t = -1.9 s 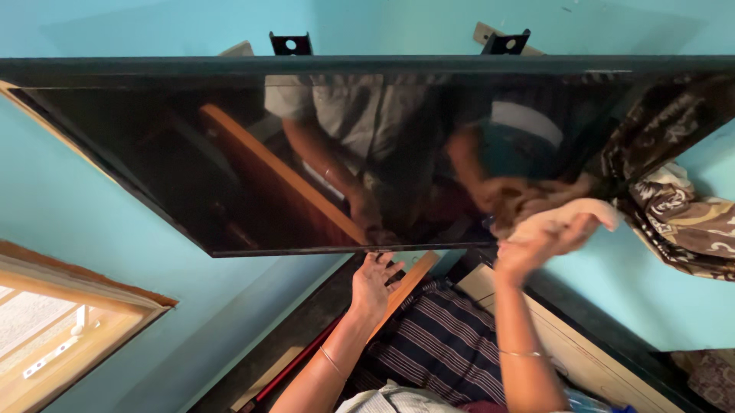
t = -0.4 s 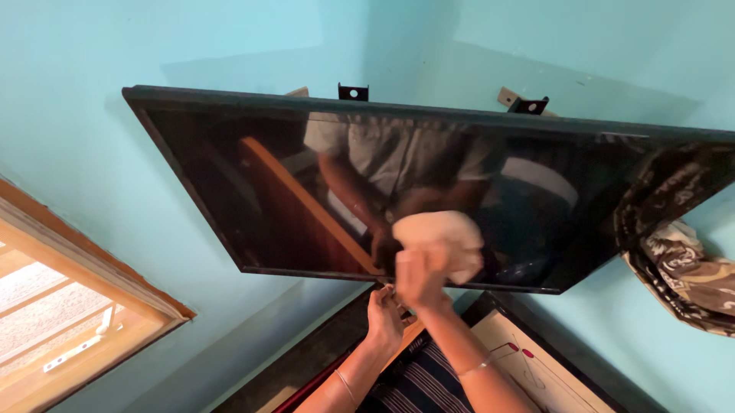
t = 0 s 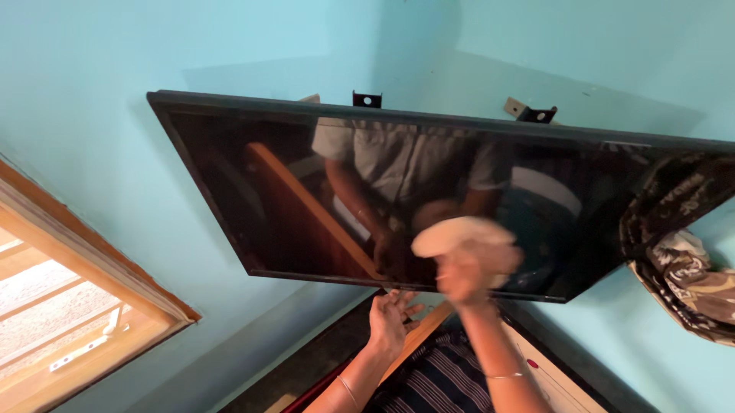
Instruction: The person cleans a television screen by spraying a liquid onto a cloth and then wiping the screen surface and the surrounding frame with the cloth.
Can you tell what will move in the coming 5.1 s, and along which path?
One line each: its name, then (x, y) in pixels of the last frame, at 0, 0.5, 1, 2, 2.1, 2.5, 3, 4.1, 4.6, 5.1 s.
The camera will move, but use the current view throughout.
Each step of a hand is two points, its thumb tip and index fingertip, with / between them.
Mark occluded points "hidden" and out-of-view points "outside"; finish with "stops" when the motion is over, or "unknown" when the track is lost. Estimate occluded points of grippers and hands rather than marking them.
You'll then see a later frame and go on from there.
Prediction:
pale peach cleaning cloth: (469, 247) (554, 190) (438, 279) (279, 160) (242, 169) (267, 243) (304, 229) (475, 165) (397, 282) (538, 200)
left hand: (391, 295)/(402, 296) (396, 299)/(409, 292) (390, 297)/(407, 295) (321, 285)/(336, 278) (295, 291)/(317, 271) (277, 299)/(312, 270) (280, 303)/(313, 274) (332, 292)/(371, 278) (341, 289)/(382, 277) (378, 292)/(413, 290)
right hand: (431, 279)/(422, 266) (494, 217)/(498, 206) (421, 290)/(413, 273) (225, 195)/(229, 148) (199, 205)/(193, 162) (251, 275)/(234, 247) (289, 250)/(271, 237) (422, 197)/(424, 180) (379, 296)/(373, 281) (494, 225)/(499, 211)

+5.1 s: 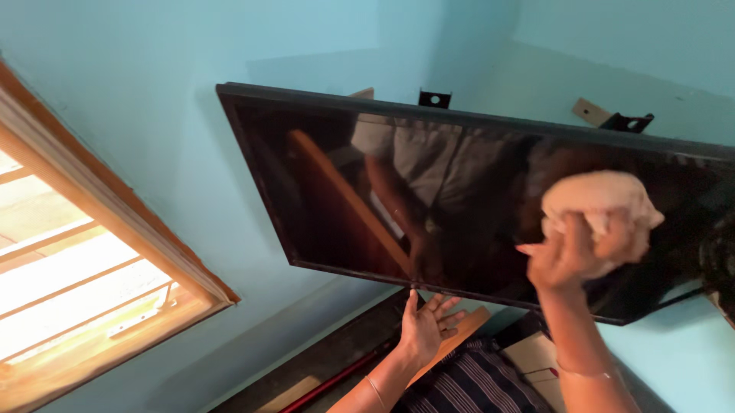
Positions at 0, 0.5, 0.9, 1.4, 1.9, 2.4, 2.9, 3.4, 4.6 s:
pale peach cleaning cloth: (599, 212) (447, 287) (631, 271) (466, 290) (602, 308) (727, 221) (421, 206) (585, 226) (475, 303)
left hand: (411, 289)/(445, 290) (406, 291)/(442, 290) (409, 289)/(440, 291) (429, 305)/(453, 307) (443, 304)/(459, 304) (455, 308)/(478, 316) (415, 297)/(430, 293) (410, 294)/(417, 300) (404, 294)/(437, 288)
right hand: (546, 235)/(552, 220) (430, 298)/(422, 287) (579, 282)/(593, 268) (449, 302)/(447, 293) (579, 312)/(590, 303) (656, 229)/(723, 207) (389, 226)/(393, 212) (534, 241)/(557, 234) (455, 313)/(461, 308)

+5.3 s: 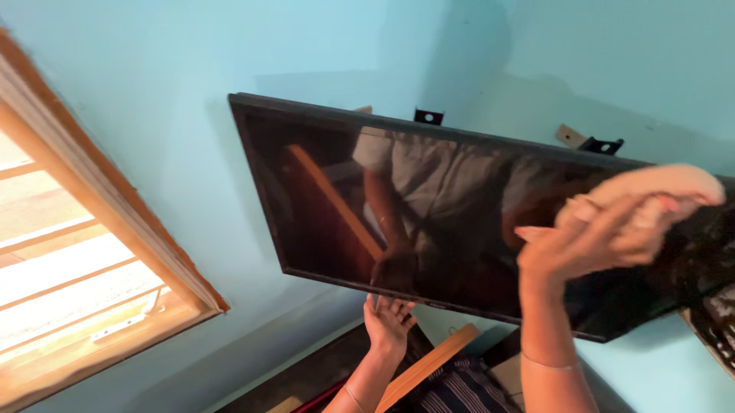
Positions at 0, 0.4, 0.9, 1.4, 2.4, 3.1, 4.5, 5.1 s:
pale peach cleaning cloth: (637, 204) (379, 153) (307, 248) (412, 283) (483, 332) (313, 286) (369, 375) outside
left hand: (369, 294)/(397, 285) (330, 288)/(348, 271) (329, 295)/(353, 273) (330, 315)/(355, 294) (352, 330)/(379, 320) (285, 361)/(313, 339) (340, 367)/(343, 356) outside
right hand: (584, 216)/(639, 195) (334, 162)/(341, 128) (294, 263)/(275, 237) (400, 296)/(388, 284) (485, 331)/(506, 322) (321, 281)/(334, 273) (395, 350)/(387, 340) outside/(379, 389)

